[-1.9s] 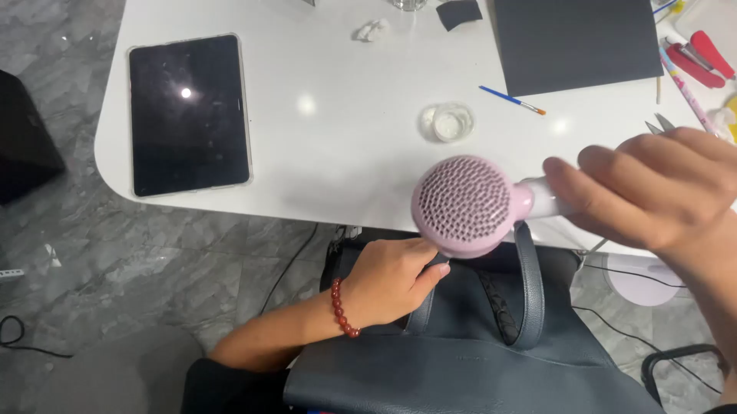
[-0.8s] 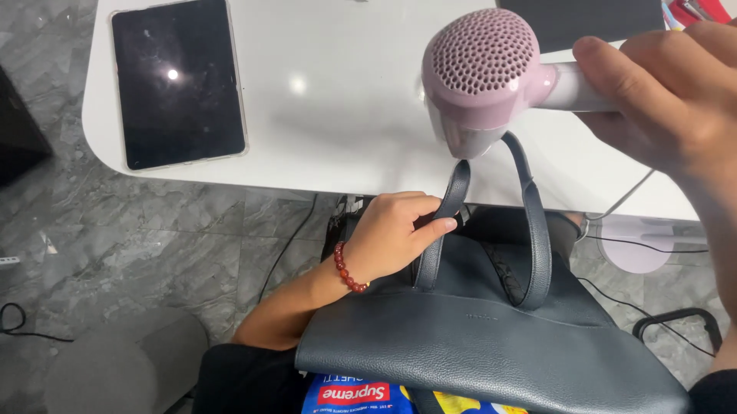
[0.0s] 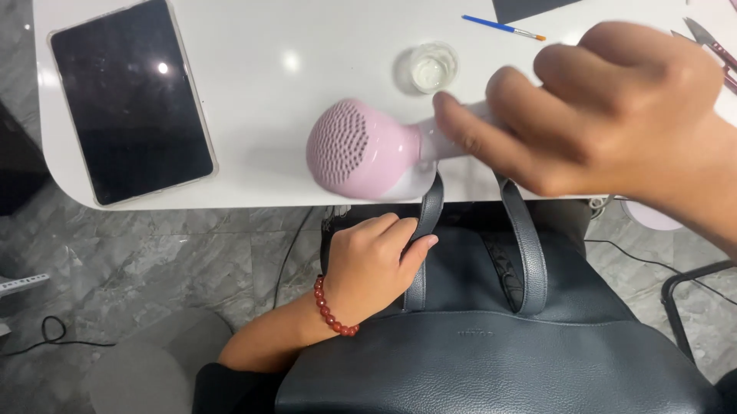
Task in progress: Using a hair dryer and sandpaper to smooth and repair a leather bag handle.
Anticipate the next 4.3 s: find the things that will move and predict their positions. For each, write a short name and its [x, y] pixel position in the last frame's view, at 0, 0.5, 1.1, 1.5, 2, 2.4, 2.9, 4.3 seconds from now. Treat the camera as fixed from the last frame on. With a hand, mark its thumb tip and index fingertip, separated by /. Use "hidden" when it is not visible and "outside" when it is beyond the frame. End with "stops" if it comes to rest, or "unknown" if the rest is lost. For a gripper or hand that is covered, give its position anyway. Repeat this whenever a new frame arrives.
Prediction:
pink and white hair dryer: [388, 149] [425, 133] [543, 190] [523, 236] [524, 247] [531, 254] [475, 193] [420, 125]
left hand: [432, 243]/[411, 231] [434, 256]/[422, 248] [409, 256]/[416, 268] [402, 265]/[411, 280] [405, 265]/[416, 277] [407, 256]/[423, 269] [421, 256]/[394, 269] [424, 264]/[406, 266]
right hand: [499, 94]/[453, 80] [530, 117]/[517, 73] [561, 174]/[590, 148] [555, 189]/[586, 162] [561, 212]/[593, 180] [591, 205]/[591, 184] [553, 194]/[546, 140] [520, 167]/[488, 96]

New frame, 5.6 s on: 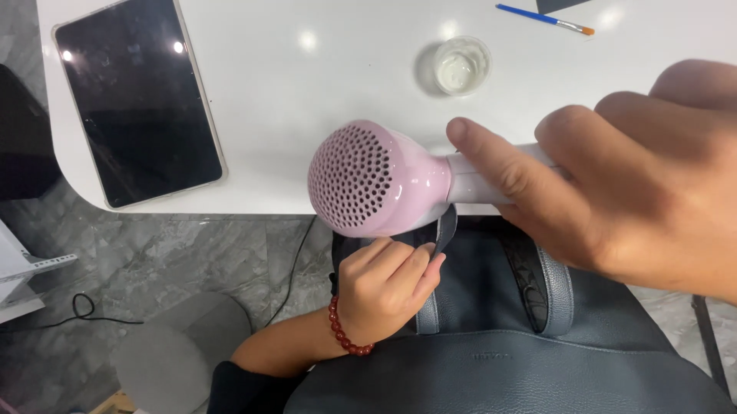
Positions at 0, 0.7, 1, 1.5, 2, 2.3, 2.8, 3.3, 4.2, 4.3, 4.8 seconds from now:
pink and white hair dryer: [403, 181] [393, 241] [389, 255] [408, 205] [401, 233] [404, 214] [395, 223] [410, 185] [400, 206] [398, 232] [413, 188]
left hand: [436, 259]/[428, 249] [432, 262]/[427, 244] [431, 273]/[422, 247] [434, 260]/[428, 241] stops
right hand: [509, 211]/[461, 140] [544, 211]/[446, 200] [536, 214]/[441, 205] [552, 198]/[473, 173] [548, 204]/[462, 189] [555, 188]/[465, 175] [563, 190]/[458, 175] [549, 195]/[474, 154] [515, 204]/[452, 163] [540, 200]/[459, 182] [523, 200]/[469, 145]

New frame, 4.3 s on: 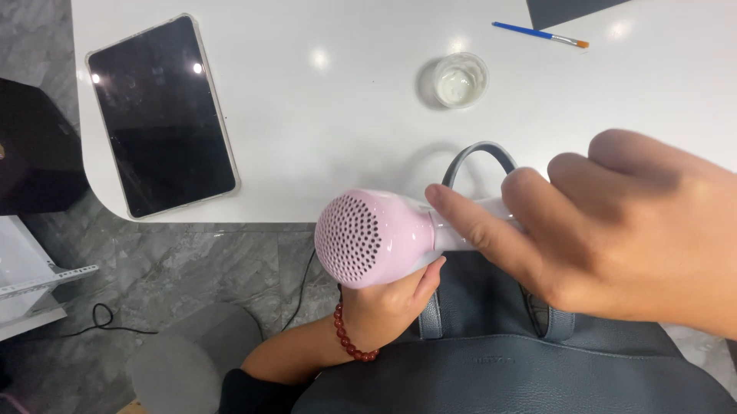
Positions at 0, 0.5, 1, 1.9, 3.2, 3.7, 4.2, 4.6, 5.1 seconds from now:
pink and white hair dryer: [395, 233] [407, 191] [401, 236] [402, 207] [406, 192] [388, 240] [378, 195] [375, 182] [375, 190]
left hand: [437, 261]/[430, 240] [437, 262]/[427, 252] [437, 258]/[432, 243] [440, 258]/[430, 248] [436, 260]/[426, 251] [437, 251]/[433, 245] [426, 257]/[419, 263] [428, 255]/[421, 262] [435, 257]/[426, 259]
right hand: [534, 201]/[452, 185] [515, 201]/[458, 148] [557, 196]/[460, 178] [536, 179]/[460, 159] [556, 183]/[470, 157] [519, 212]/[437, 186] [491, 188]/[400, 159] [497, 186]/[448, 159] [504, 191]/[471, 157]

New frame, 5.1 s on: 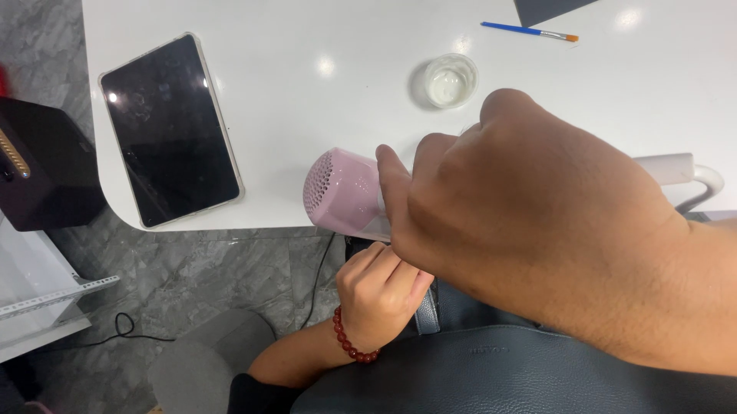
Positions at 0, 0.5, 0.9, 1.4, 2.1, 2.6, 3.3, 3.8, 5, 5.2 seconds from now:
pink and white hair dryer: [359, 197] [368, 213] [391, 169] [396, 158] [390, 167] [399, 156] [375, 180] [388, 190] [382, 203] [387, 198]
dark blue-gray leather bag: [489, 345] [490, 332] stops
right hand: [482, 191]/[450, 161] [506, 189]/[417, 145] [492, 187]/[443, 129] [495, 181]/[456, 111] [486, 180]/[441, 123] [497, 176]/[456, 112] [504, 177]/[426, 138] [510, 176]/[447, 141] [520, 183]/[432, 154] [532, 177]/[444, 151]

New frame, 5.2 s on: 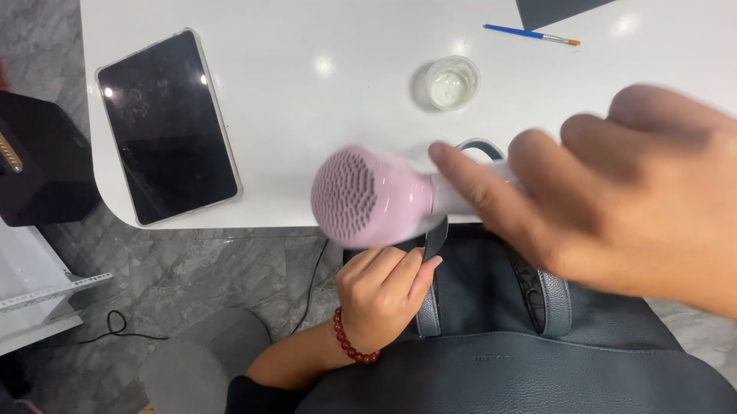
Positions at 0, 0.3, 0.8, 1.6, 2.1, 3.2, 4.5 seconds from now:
pink and white hair dryer: [391, 198] [398, 190] [447, 123] [440, 104] [478, 106] [694, 56] [719, 73]
dark blue-gray leather bag: [493, 336] [492, 337] [484, 327] [481, 330] [478, 332] [493, 346] [503, 370]
left hand: [437, 261]/[420, 253] [435, 259]/[421, 250] [434, 245]/[423, 244] [429, 238]/[432, 247] [418, 241]/[414, 260] [486, 175]/[475, 161] [504, 262]/[528, 246]
right hand: [538, 183]/[452, 153] [515, 183]/[454, 141] [516, 156]/[509, 85] [508, 132]/[493, 68] [547, 131]/[547, 69] [723, 145]/outside [568, 256]/[539, 240]

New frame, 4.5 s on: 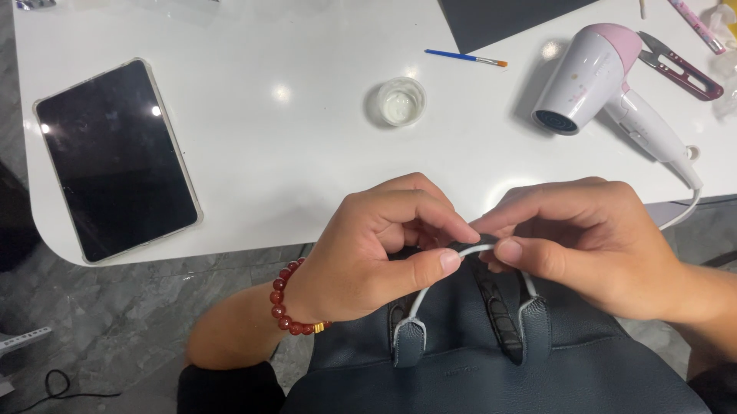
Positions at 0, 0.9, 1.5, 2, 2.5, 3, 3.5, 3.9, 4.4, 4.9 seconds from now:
left hand: [451, 257]/[469, 242] [375, 191]/[374, 230] [406, 295]/[418, 297] [404, 301]/[414, 300] [416, 308]/[424, 304] [410, 298]/[422, 295] [407, 286]/[419, 287] [417, 298]/[429, 295] [419, 296]/[424, 297] [411, 291]/[424, 292]
right hand: [508, 248]/[484, 237] [509, 242]/[486, 231] [518, 270]/[478, 250] [519, 294]/[482, 264] [508, 285]/[498, 266] [510, 271]/[486, 257] [518, 271]/[483, 251] [481, 285]/[486, 259] [492, 267]/[485, 243] [500, 252]/[484, 241]

